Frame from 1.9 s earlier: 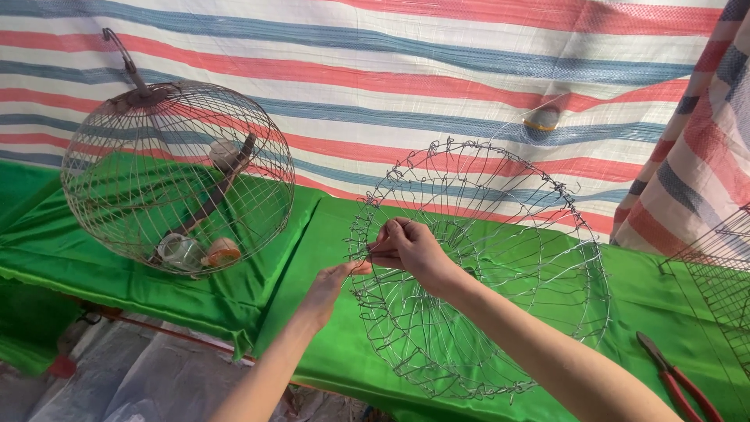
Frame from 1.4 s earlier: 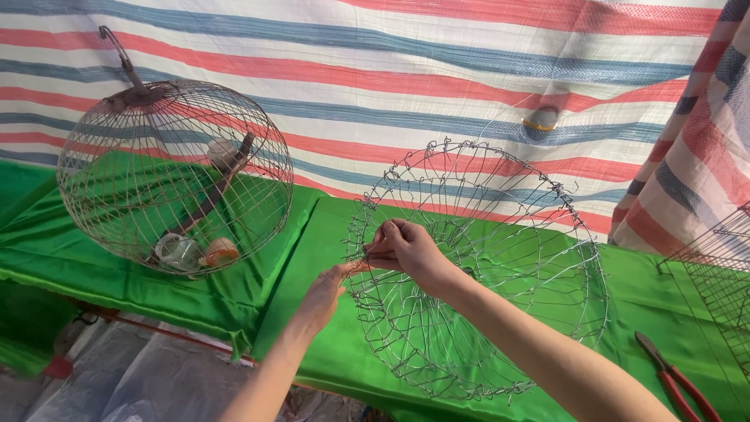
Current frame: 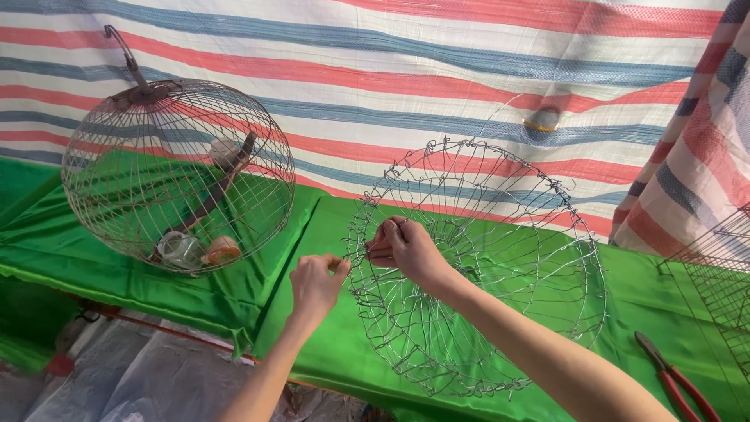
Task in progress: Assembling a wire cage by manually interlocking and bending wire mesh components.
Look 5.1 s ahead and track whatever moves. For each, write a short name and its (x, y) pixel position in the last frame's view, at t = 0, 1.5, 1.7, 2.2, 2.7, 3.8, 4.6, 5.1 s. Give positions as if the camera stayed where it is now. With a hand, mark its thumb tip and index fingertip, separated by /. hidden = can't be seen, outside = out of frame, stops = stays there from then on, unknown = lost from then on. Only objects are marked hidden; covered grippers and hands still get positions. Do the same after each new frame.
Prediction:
thin silver wire strand: (451, 173) (450, 174) (449, 174) (447, 175) (449, 174) (425, 200) (454, 187) (451, 190)
right hand: (387, 222)/(375, 241) (384, 223)/(372, 242) (382, 225)/(371, 243) (380, 227)/(367, 245) (381, 225)/(368, 244) (403, 211)/(388, 225) (515, 150)/(503, 164) (508, 163)/(517, 168)

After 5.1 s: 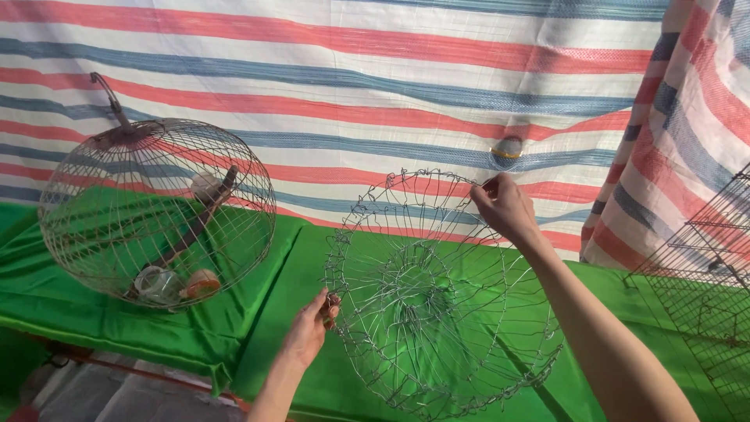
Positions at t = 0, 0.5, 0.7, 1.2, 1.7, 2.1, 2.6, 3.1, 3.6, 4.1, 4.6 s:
round silver wire cage frame: (443, 293) (451, 293) (450, 294) (454, 291) (438, 260) (422, 266) (425, 269) stops
thin silver wire strand: (424, 216) (433, 216) (433, 217) (432, 217) (439, 202) (426, 214) (428, 216) (429, 225) (427, 232) stops
left hand: (322, 294)/(332, 299) (327, 288)/(337, 295) (326, 287)/(334, 289) (328, 284)/(338, 287) (318, 224)/(326, 233) (321, 217)/(321, 231) (366, 220)/(367, 210) (425, 258)/(427, 259) (431, 284)/(435, 266) (440, 290)/(435, 268) (480, 279)/(477, 262)
right hand: (474, 189)/(483, 193) (502, 187)/(500, 195) (499, 185)/(489, 193) (505, 189)/(501, 196) (529, 190)/(541, 181) (514, 208)/(526, 196) (513, 209)/(524, 198) (512, 207)/(519, 199) stops

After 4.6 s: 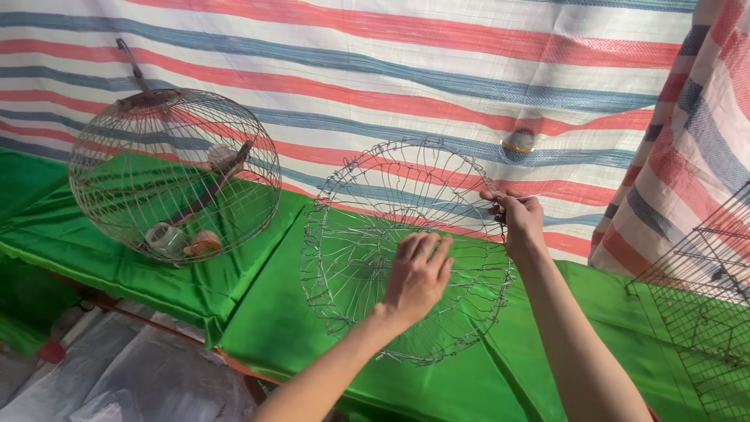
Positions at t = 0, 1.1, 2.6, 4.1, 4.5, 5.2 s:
thin silver wire strand: (410, 216) (415, 209) (443, 205) (440, 213) (422, 216) (416, 222)
left hand: (451, 259)/(452, 242) (387, 242)/(386, 221) (499, 203)/(500, 204) (502, 210)/(513, 180) (351, 185)/(351, 175) (345, 198)/(338, 197)
right hand: (498, 196)/(506, 190) (500, 200)/(499, 199) (509, 207)/(512, 204) (498, 223)/(504, 214) (501, 226)/(503, 213) (494, 218)/(502, 211)

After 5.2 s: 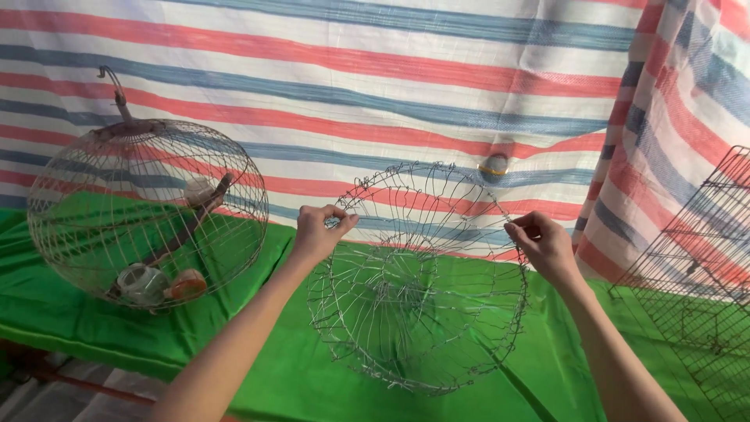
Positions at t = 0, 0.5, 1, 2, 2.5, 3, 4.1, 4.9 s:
thin silver wire strand: (428, 240) (430, 237) (428, 236) (432, 239) (433, 232) (436, 232) (447, 223) (496, 240)
left hand: (357, 220)/(347, 220) (350, 232)/(345, 223) (331, 232)/(336, 225) (369, 254)/(372, 244) (373, 245)/(373, 246) (377, 245)/(373, 243) (433, 239)/(431, 225) (502, 231)/(490, 235)
right hand: (506, 230)/(511, 223) (506, 227)/(511, 221) (503, 228)/(507, 222) (510, 233)/(512, 226) (509, 235)/(510, 226) (510, 235)/(510, 226) (506, 232)/(509, 226) (513, 240)/(498, 233)

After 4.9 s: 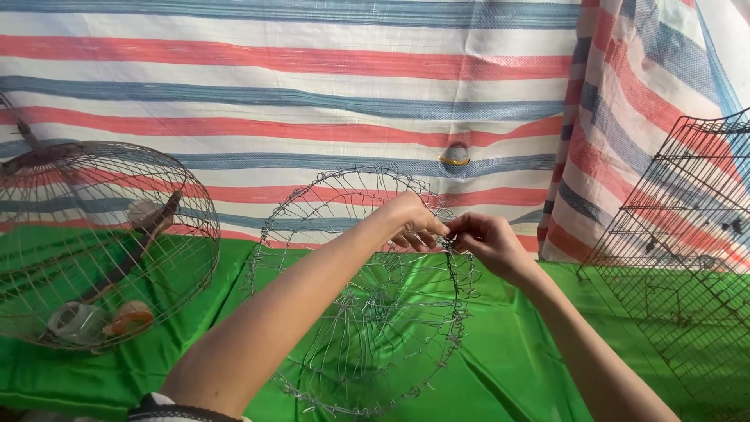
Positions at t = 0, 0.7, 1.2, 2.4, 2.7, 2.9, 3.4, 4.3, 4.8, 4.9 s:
left hand: (447, 231)/(437, 235) (440, 243)/(435, 235) (440, 241)/(444, 238) (437, 246)/(438, 233) (430, 243)/(431, 231) (433, 244)/(433, 232) (435, 245)/(434, 233) (454, 251)/(448, 238) (449, 245)/(445, 239) (445, 244)/(442, 240)
right hand: (460, 238)/(444, 232) (472, 244)/(449, 240) (476, 245)/(476, 241) (465, 227)/(480, 249) (458, 223)/(471, 241) (463, 227)/(477, 223) (457, 230)/(465, 233) (484, 257)/(474, 262) (477, 254)/(470, 251) (480, 251)/(480, 242)

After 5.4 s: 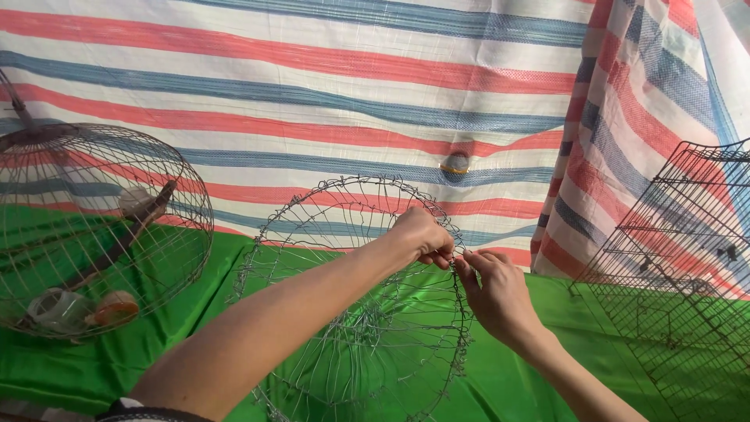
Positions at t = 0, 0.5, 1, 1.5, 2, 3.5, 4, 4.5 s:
thin silver wire strand: (456, 253) (458, 254) (457, 253) (453, 243) (440, 251) (445, 256) (434, 257) (435, 260)
left hand: (446, 252)/(444, 248) (454, 256)/(448, 246) (456, 251)/(454, 253) (457, 226)/(440, 242) (395, 248)/(404, 249) (423, 255)/(439, 247) (414, 267)/(411, 277) (422, 267)/(414, 277)
right hand: (457, 261)/(460, 257) (445, 254)/(439, 262) (457, 256)/(459, 270) (448, 259)/(454, 269) (455, 261)/(463, 272) (457, 261)/(463, 274) (455, 262)/(457, 273) (454, 266)/(459, 268)

